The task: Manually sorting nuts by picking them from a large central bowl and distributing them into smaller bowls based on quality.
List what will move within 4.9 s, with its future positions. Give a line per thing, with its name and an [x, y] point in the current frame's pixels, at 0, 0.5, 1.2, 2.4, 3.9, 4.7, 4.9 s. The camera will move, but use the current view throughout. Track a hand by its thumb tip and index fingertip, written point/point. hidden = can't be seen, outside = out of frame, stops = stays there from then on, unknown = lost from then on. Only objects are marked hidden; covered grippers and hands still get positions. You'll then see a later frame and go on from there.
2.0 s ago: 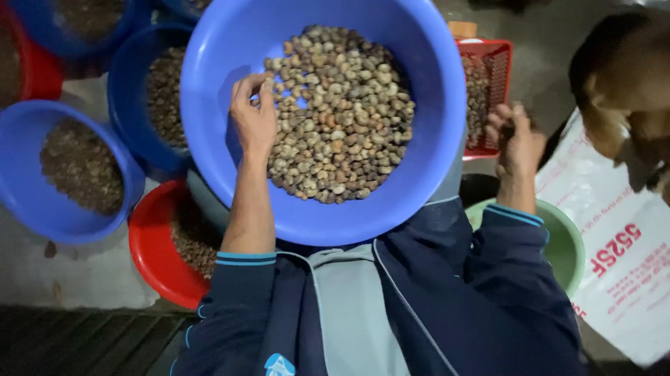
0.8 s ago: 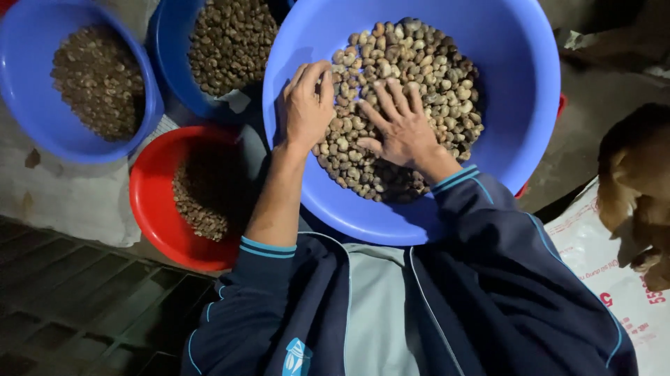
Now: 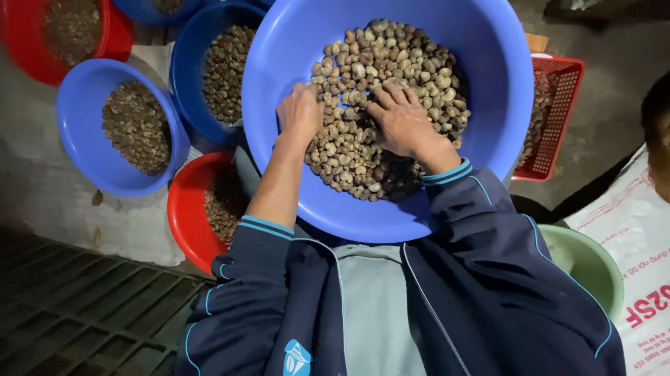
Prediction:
left hand: [320, 102]/[313, 97] [321, 100]/[316, 95] [332, 86]/[337, 77] [339, 84]/[341, 85] [272, 91]/[276, 76] [301, 93]/[302, 86] [306, 105]/[306, 98]
right hand: [369, 136]/[369, 106] [369, 131]/[370, 105] [374, 130]/[369, 100] [374, 130]/[369, 103] [338, 135]/[335, 103] [341, 143]/[337, 107] [346, 142]/[342, 106]

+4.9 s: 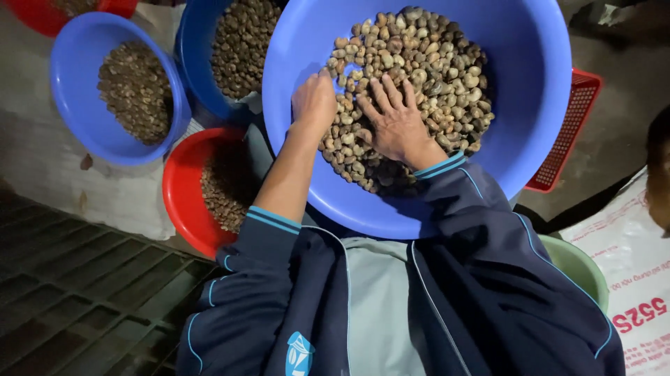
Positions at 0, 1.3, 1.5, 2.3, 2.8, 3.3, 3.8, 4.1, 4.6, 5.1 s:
handful of cashew nuts: hidden [332, 70] [331, 61] hidden hidden [317, 65] [308, 65] [311, 67] [314, 64] [327, 67]
left hand: [324, 89]/[325, 82] [341, 71]/[337, 84] [327, 52]/[339, 53] [340, 71]/[341, 67] [353, 82]/[349, 72] [318, 44]/[323, 45] [307, 52]/[306, 47] [314, 53]/[309, 45] [313, 47]/[313, 38] [328, 50]/[327, 40]
right hand: [362, 132]/[362, 94] [362, 135]/[362, 96] [362, 133]/[363, 96] [363, 135]/[362, 95] [364, 136]/[361, 94] [357, 133]/[357, 94] [332, 130]/[335, 93] [362, 115]/[372, 75] [324, 116]/[320, 103] [334, 107]/[332, 86]

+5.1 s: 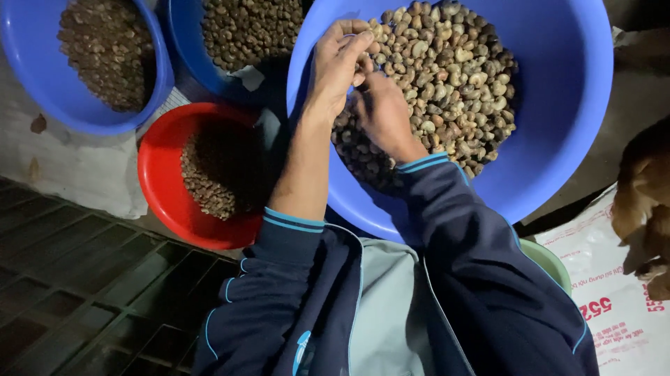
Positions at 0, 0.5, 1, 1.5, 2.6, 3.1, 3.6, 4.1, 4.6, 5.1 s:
left hand: [368, 39]/[367, 27] [368, 44]/[366, 35] [368, 40]/[366, 28] [368, 41]/[367, 34] [361, 87]/[370, 61] [369, 54]/[372, 50] [373, 74]/[371, 70] [375, 94]/[382, 79] [355, 16]/[374, 36] [363, 79]/[358, 59]
right hand: [360, 101]/[361, 78] [340, 109]/[350, 94] [390, 81]/[379, 82] [338, 114]/[348, 111] [420, 100]/[424, 97] [415, 93]/[418, 85] [396, 81]/[403, 67] [442, 75]/[444, 73] [392, 109]/[396, 93] [392, 120]/[392, 104]

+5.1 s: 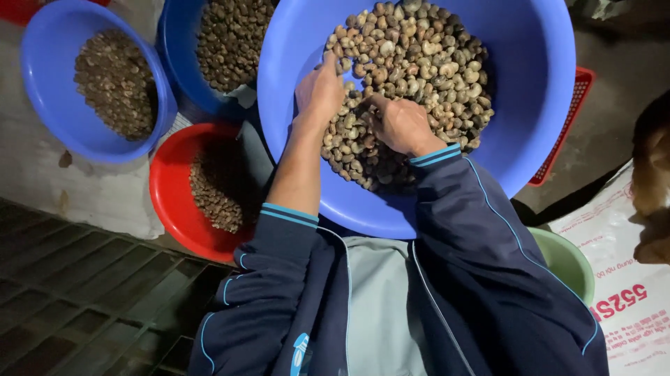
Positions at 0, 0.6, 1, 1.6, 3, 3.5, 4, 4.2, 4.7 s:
handful of cashew nuts: hidden hidden hidden [314, 59] [326, 65] [337, 69] hidden hidden hidden
left hand: [342, 82]/[334, 64] [347, 79]/[338, 75] [355, 86]/[347, 71] [302, 28]/[316, 48] [325, 39]/[331, 32] [339, 45]/[343, 41] [363, 65]/[365, 51] [363, 70]/[357, 48] [370, 69]/[370, 51]
right hand: [373, 118]/[371, 103] [373, 116]/[378, 103] [374, 116]/[377, 106] [371, 77]/[372, 42] [350, 75]/[354, 62] [355, 71]/[364, 64] [451, 45]/[436, 67] [434, 58]/[426, 62] [437, 61]/[425, 57]

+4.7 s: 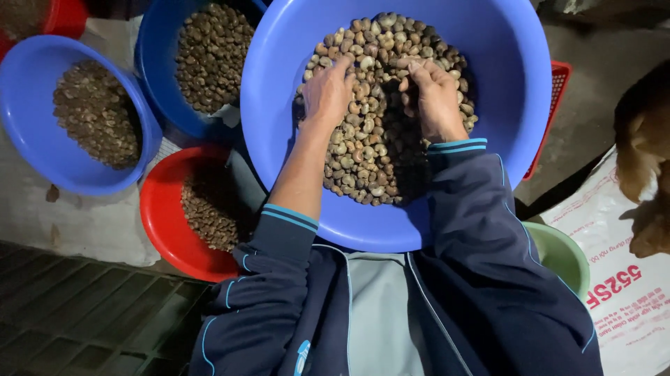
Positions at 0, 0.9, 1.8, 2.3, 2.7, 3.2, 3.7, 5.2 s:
handful of cashew nuts: hidden [304, 65] hidden hidden hidden [312, 78] [280, 75] [303, 81]
left hand: [351, 76]/[349, 59] [292, 30]/[312, 54] [331, 57]/[335, 59] [334, 54]/[337, 55] [333, 76]/[329, 60] [321, 57]/[323, 53] [272, 51]/[280, 41] [296, 52]/[305, 59]
right hand: [414, 66]/[402, 63] [408, 65]/[396, 64] [399, 70]/[390, 70] [401, 69]/[392, 70] [401, 67]/[391, 67] [391, 83]/[389, 78] [334, 124]/[328, 103] [304, 138]/[307, 131]

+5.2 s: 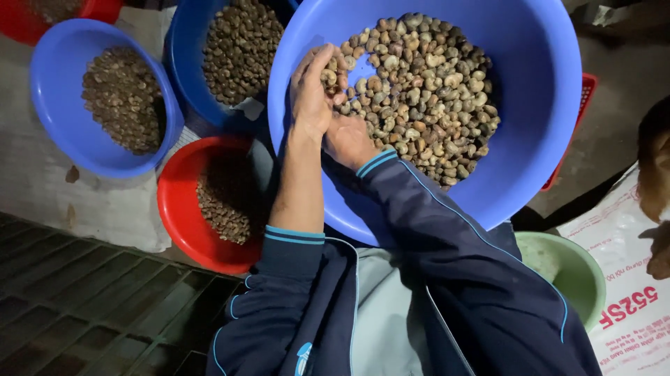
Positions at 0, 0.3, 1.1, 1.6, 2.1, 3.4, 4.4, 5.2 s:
left hand: [327, 47]/[335, 55] [337, 48]/[340, 62] [363, 85]/[364, 77] [373, 100]/[377, 91] [369, 105]/[371, 91] [348, 55]/[355, 51] [367, 102]/[364, 99] [359, 105]/[361, 104]
right hand: [323, 135]/[326, 128] [362, 114]/[355, 115] [407, 83]/[410, 76] [413, 73]/[421, 64] [418, 80]/[427, 77] [395, 81]/[398, 74] [416, 103]/[416, 97] [460, 65]/[453, 71]

